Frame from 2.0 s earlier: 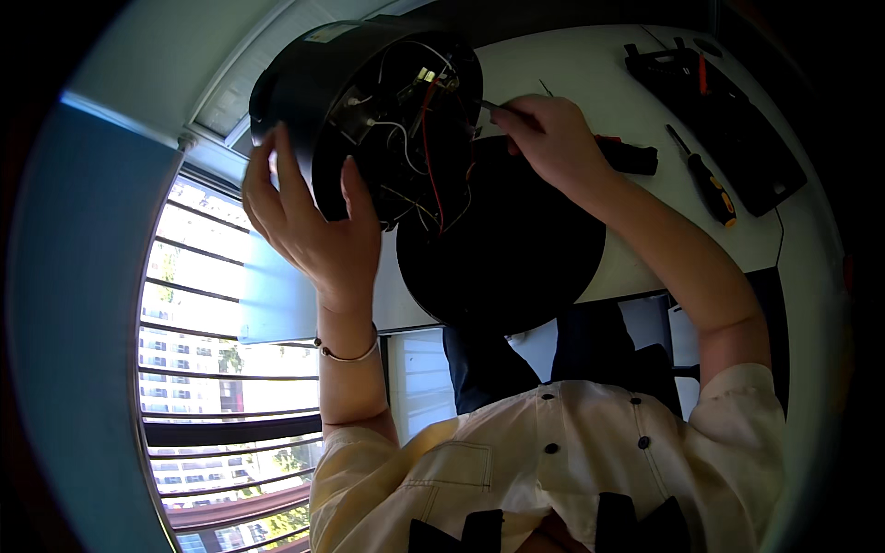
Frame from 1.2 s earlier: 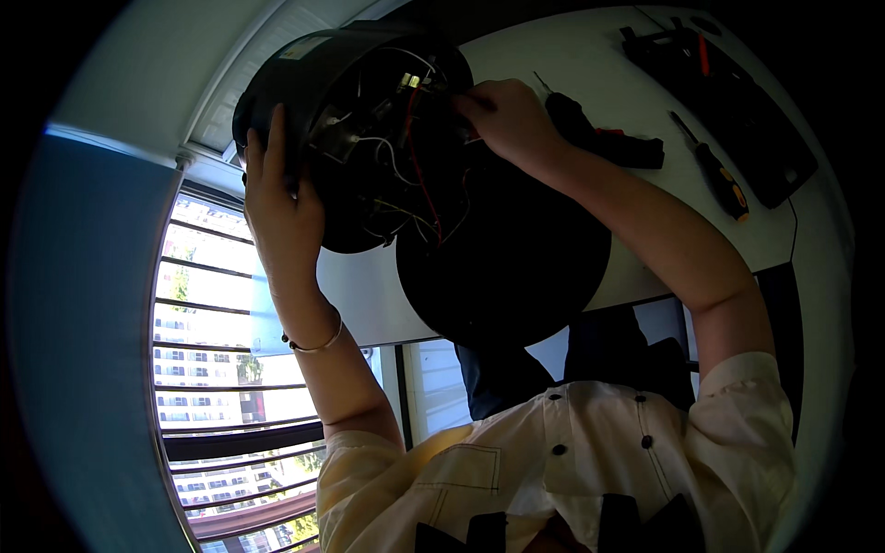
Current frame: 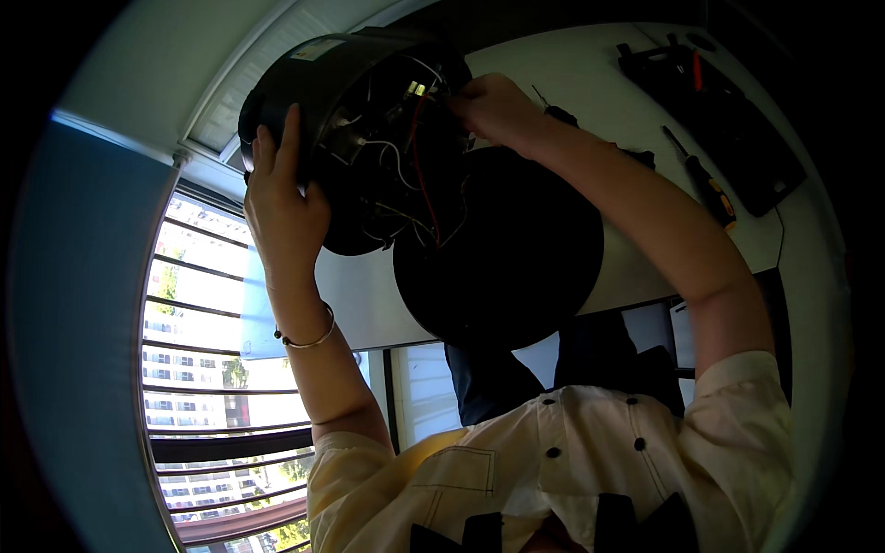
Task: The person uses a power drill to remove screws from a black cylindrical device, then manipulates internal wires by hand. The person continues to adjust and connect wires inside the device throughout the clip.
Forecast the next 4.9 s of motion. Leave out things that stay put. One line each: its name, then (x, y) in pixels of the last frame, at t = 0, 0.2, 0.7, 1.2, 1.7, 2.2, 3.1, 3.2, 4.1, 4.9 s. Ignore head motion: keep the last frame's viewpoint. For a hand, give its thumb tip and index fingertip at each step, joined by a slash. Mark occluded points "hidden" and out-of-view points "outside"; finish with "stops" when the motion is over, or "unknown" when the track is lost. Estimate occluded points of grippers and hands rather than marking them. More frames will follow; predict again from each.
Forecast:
small metal wrench: (451, 97) hidden hidden hidden hidden (464, 117) hidden hidden hidden (456, 94)
left hand: (300, 179)/(296, 105) (302, 180)/(297, 104) (310, 181)/(294, 107) (470, 222)/(465, 212) (449, 181)/(448, 177) (356, 140)/(302, 84) (307, 158)/(308, 91) (305, 162)/(309, 91) (302, 165)/(308, 89) (301, 170)/(303, 89)
right hand: (443, 99)/(453, 121) (445, 94)/(435, 116) (447, 98)/(436, 115) (487, 221)/(467, 168) (486, 181)/(491, 209) (457, 113)/(475, 142) (457, 105)/(448, 126) (461, 98)/(447, 120) (455, 97)/(455, 116) (456, 101)/(470, 110)

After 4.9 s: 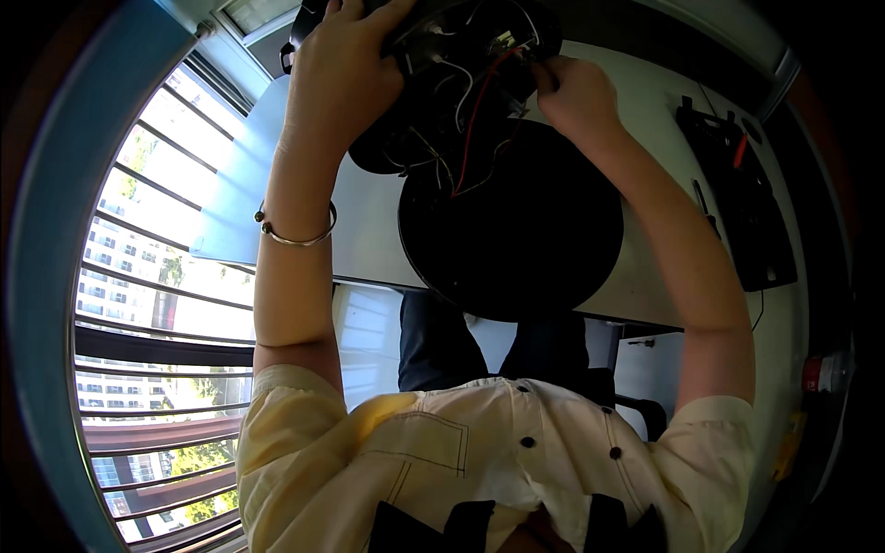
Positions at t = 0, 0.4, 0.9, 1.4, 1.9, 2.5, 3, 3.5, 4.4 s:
black cylindrical device with exposed wires: (436, 66) (428, 62) (427, 58) (428, 54) (439, 44) (437, 52) (423, 53) stops
left hand: (364, 56)/outside (366, 52)/outside (375, 47)/outside (375, 50)/outside (397, 41)/outside (393, 41)/outside (406, 61)/(420, 5) (529, 69)/(540, 88) (550, 82)/(557, 82)
right hand: (531, 69)/(538, 83) (534, 59)/(530, 81) (549, 60)/(525, 71) (550, 65)/(532, 71) (549, 57)/(531, 71) (536, 68)/(548, 71) (548, 82)/(557, 77) (540, 64)/(556, 49) (556, 70)/(546, 86)

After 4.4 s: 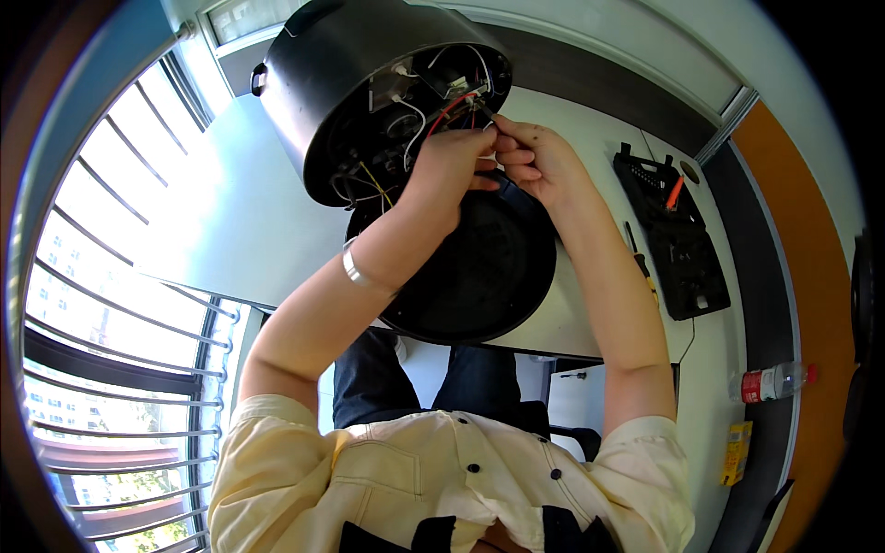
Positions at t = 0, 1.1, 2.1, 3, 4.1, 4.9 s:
small metal wrench: (487, 112) (481, 110) (480, 105) (461, 109) (450, 158) (404, 206)
left hand: (493, 129)/(500, 129) (303, 122)/(316, 51) (300, 122)/(316, 51) (280, 133)/(301, 62) (271, 127)/(263, 75) (394, 215)/(392, 208)
right hand: (500, 118)/(489, 133) (482, 118)/(477, 130) (482, 111)/(492, 117) (473, 136)/(477, 131) (456, 183)/(454, 184) (414, 227)/(430, 221)

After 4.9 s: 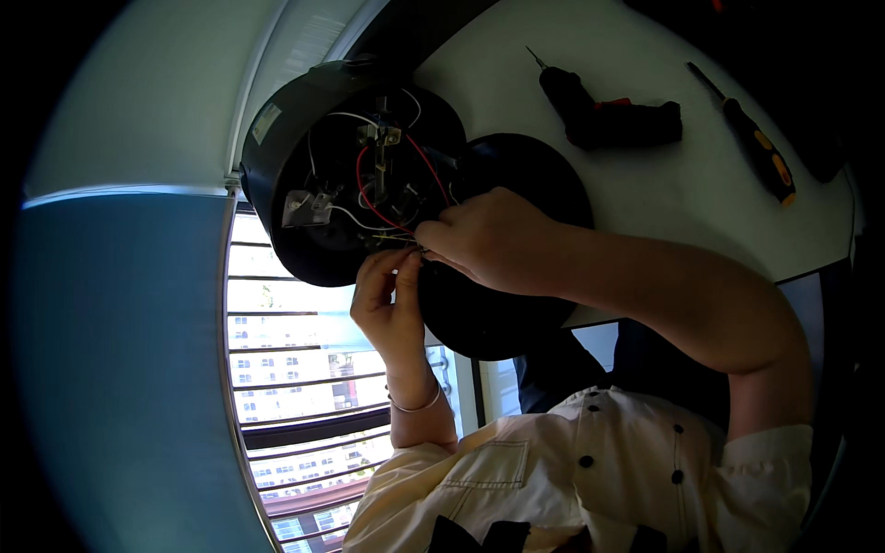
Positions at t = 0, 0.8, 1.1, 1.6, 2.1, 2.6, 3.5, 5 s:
small metal wrench: (415, 246) (414, 249) (429, 188) (406, 147) (404, 147) (403, 144) (398, 145) (399, 133)
left hand: (415, 257)/(410, 251) (399, 257)/(394, 246) (287, 235)/(255, 222) (298, 233)/(254, 185) (290, 235)/(258, 187) (289, 234)/(259, 188) (288, 231)/(261, 186) (286, 226)/(259, 189)
right hand: (435, 258)/(443, 244) (432, 257)/(445, 271) (436, 200)/(446, 208) (409, 160)/(419, 168) (407, 155)/(417, 165) (406, 153)/(420, 166) (402, 143)/(412, 164) (441, 142)/(443, 146)

